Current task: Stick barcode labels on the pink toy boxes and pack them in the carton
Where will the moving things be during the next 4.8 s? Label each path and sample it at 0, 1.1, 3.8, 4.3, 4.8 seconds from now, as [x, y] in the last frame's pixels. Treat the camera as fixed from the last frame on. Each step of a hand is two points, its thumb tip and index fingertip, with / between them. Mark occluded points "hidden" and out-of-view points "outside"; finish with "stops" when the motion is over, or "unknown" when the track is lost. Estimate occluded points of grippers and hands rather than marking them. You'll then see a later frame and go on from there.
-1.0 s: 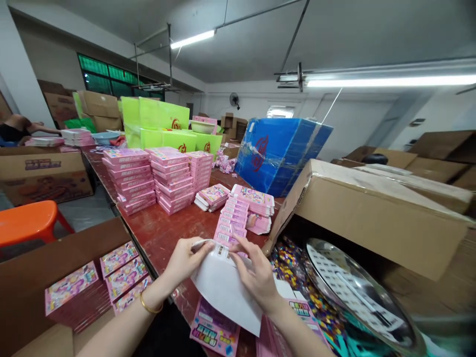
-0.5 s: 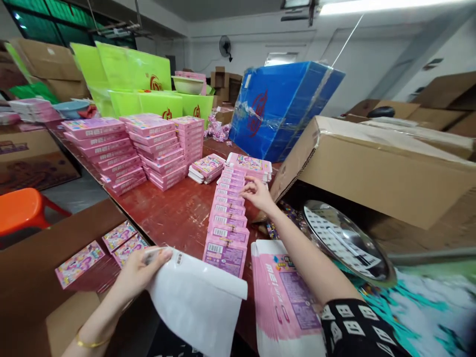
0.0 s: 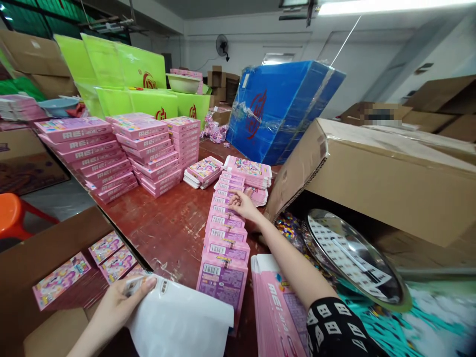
wide white label sheet: [181, 321] [185, 303] hidden hidden [195, 301]
left hand: [157, 278]/[150, 295] [163, 272]/[157, 288] unknown
right hand: [227, 206]/[227, 191] [228, 199]/[231, 194] [233, 179]/[235, 182] [233, 184]/[232, 174] [195, 313]/[200, 293]

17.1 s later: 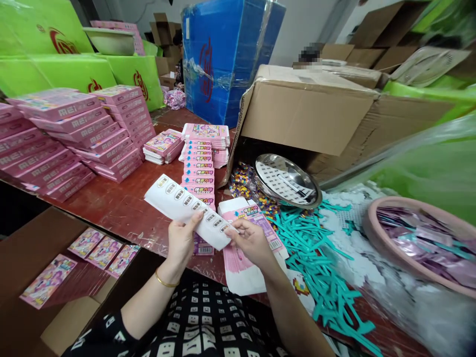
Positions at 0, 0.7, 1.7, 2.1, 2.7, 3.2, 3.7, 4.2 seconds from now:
narrow white label strip: [190, 211] [187, 215] [167, 234] [184, 239] [184, 239] [185, 238] [175, 229] [172, 227]
left hand: [203, 212]/[198, 207] [194, 207]/[188, 202] [177, 233]/[174, 228] [196, 244]/[196, 243] [195, 243]/[196, 240] [196, 242]/[196, 239] [185, 232]/[184, 228] [183, 222]/[179, 216]
right hand: [224, 230]/[226, 231] [231, 223]/[227, 226] [198, 198]/[199, 173] [207, 199]/[210, 177] [205, 188]/[203, 168] [193, 196]/[194, 196] [196, 216]/[197, 210] [203, 225]/[198, 227]

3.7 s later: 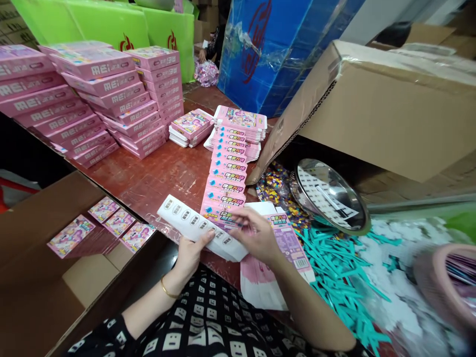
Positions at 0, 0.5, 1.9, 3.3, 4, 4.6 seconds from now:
narrow white label strip: [202, 228] [203, 228] [170, 237] [191, 233] stops
left hand: [212, 232]/[209, 226] [215, 224]/[208, 214] [185, 237]/[178, 233] [195, 228]/[190, 221] [203, 221]/[197, 216] [196, 213]/[192, 207]
right hand: [231, 221]/[232, 213] [240, 236]/[235, 237] [260, 175]/[265, 156] [208, 225]/[213, 221] [217, 231]/[226, 204] [221, 235]/[233, 221]

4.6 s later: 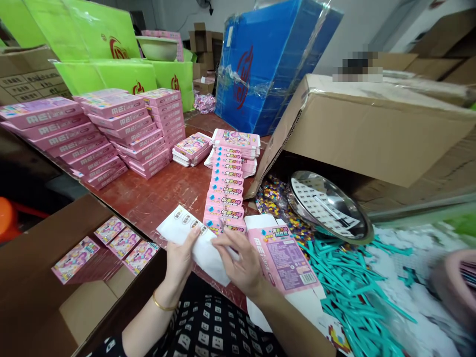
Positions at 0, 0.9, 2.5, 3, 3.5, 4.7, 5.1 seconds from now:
narrow white label strip: [196, 243] [192, 245] [248, 279] [263, 290] [282, 304] [204, 273] [191, 254]
left hand: [197, 225]/[194, 220] [182, 224]/[176, 218] [247, 257]/[238, 247] unknown
right hand: [220, 244]/[228, 227] [231, 168]/[230, 167] [252, 270]/[253, 276] [259, 280]/[263, 266] [280, 300]/[282, 258] [235, 166]/[239, 148] [233, 160]/[230, 144]

